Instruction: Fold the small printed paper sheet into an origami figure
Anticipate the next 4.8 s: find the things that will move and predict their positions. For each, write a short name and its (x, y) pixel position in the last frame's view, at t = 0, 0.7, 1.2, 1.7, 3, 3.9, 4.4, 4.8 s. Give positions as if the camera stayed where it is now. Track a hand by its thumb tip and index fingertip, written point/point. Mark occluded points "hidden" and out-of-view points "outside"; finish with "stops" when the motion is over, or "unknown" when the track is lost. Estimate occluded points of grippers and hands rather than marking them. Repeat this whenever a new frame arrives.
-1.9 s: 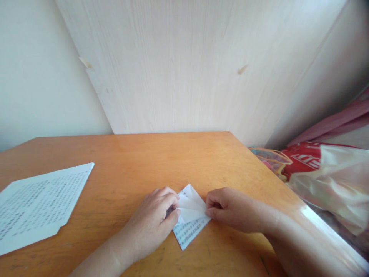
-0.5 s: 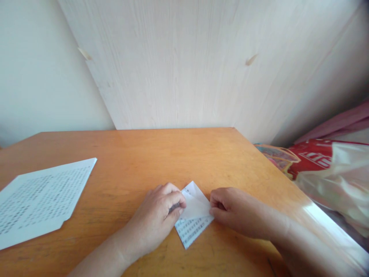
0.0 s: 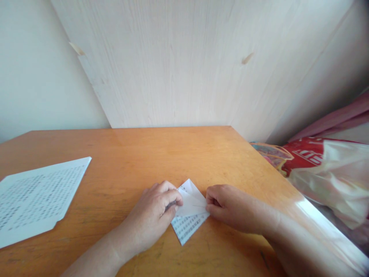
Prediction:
left hand: (178, 205)/(182, 209) (175, 206)/(186, 205) (174, 206)/(186, 207) (179, 209)/(197, 216) (179, 208)/(195, 211) stops
right hand: (214, 207)/(215, 213) (213, 205)/(215, 212) (215, 206)/(212, 207) (215, 206)/(211, 207) (202, 235)/(199, 235) (186, 245)/(186, 230) (183, 248)/(183, 226) (181, 248)/(180, 229)

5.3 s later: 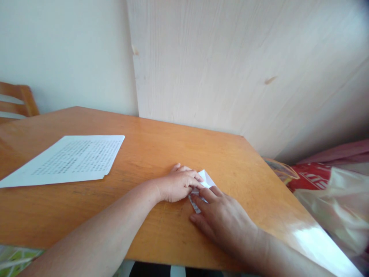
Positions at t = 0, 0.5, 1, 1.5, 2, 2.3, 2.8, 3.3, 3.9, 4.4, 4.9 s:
left hand: (195, 188)/(206, 195) (195, 188)/(205, 196) (191, 193)/(207, 194) (188, 193)/(209, 195) (193, 196)/(203, 198) (193, 196)/(201, 198) (188, 194)/(207, 191) (189, 195)/(206, 190) (190, 196)/(204, 189) (189, 195)/(205, 190) (188, 195)/(199, 187)
right hand: (195, 215)/(191, 201) (195, 216)/(190, 201) (209, 196)/(209, 197) (201, 198)/(205, 193) (197, 199)/(201, 197) (198, 198)/(200, 195) (208, 197)/(212, 193) (219, 197)/(224, 193) (227, 197)/(230, 195) (221, 195)/(215, 188) (213, 214)/(208, 192)

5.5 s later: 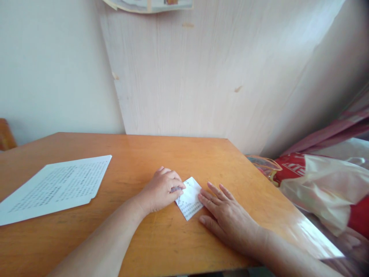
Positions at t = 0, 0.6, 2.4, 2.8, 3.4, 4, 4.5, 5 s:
small folded printed paper: (190, 198) (189, 198) (188, 200) (189, 200) (189, 199) (189, 201) (189, 239) (202, 203)
right hand: (202, 219)/(197, 197) (201, 219)/(197, 198) (205, 221)/(196, 201) (204, 219)/(197, 201) (203, 219)/(197, 200) (203, 219)/(198, 201) outside/(202, 237) (218, 207)/(218, 215)

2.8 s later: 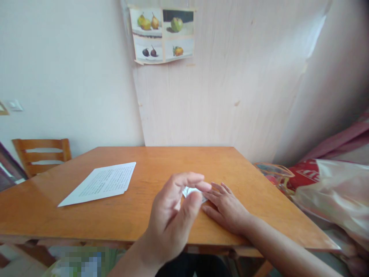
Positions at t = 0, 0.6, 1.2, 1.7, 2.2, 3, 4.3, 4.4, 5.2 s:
small folded printed paper: (195, 195) (195, 194) (195, 195) (195, 222) (204, 195) (203, 200) (201, 198) (201, 198) (201, 195)
left hand: (178, 214)/(179, 202) (181, 178)/(185, 178) (187, 171)/(187, 177) (188, 176)/(188, 178) (182, 170)/(184, 169) (193, 196)/(199, 198) (192, 205)/(196, 205) (192, 205)/(197, 206) (201, 195)/(195, 204)
right hand: (206, 209)/(202, 196) (206, 209)/(202, 196) (206, 209)/(202, 196) (213, 262)/(204, 221) (216, 198)/(217, 205) (219, 190)/(217, 188) (207, 219)/(205, 206) (207, 216)/(206, 207) (204, 197)/(209, 203)

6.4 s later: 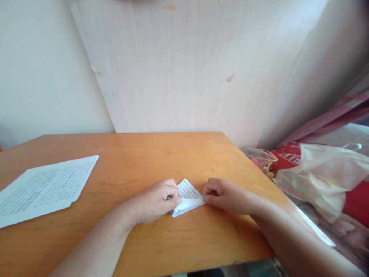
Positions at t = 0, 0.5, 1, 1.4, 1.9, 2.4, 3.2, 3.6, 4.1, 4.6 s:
left hand: (182, 200)/(176, 209) (181, 203)/(174, 209) (180, 204)/(174, 209) (178, 205)/(176, 206) (176, 205)/(182, 210) (183, 207)/(181, 208) stops
right hand: (209, 200)/(209, 204) (209, 201)/(207, 201) (209, 200)/(208, 202) (209, 200)/(209, 202) (208, 199)/(209, 201) (209, 199)/(209, 201) (212, 200)/(208, 200) (208, 202)/(203, 207) (201, 219)/(198, 217) (215, 208)/(209, 209)

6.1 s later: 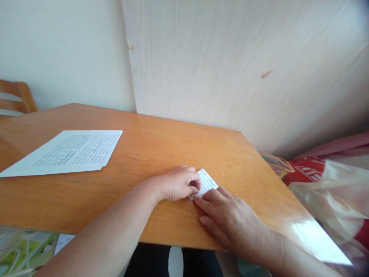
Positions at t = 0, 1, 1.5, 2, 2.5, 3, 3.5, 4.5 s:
left hand: (195, 192)/(198, 193) (192, 186)/(194, 185) (191, 188)/(193, 189) (194, 191)/(200, 195) (199, 193)/(198, 190) (191, 192)/(194, 191) stops
right hand: (204, 220)/(196, 208) (200, 220)/(193, 205) (200, 222)/(193, 204) (201, 220)/(195, 208) (211, 200)/(199, 204) (204, 198)/(207, 198) (200, 199)/(202, 197) (223, 196)/(227, 196)

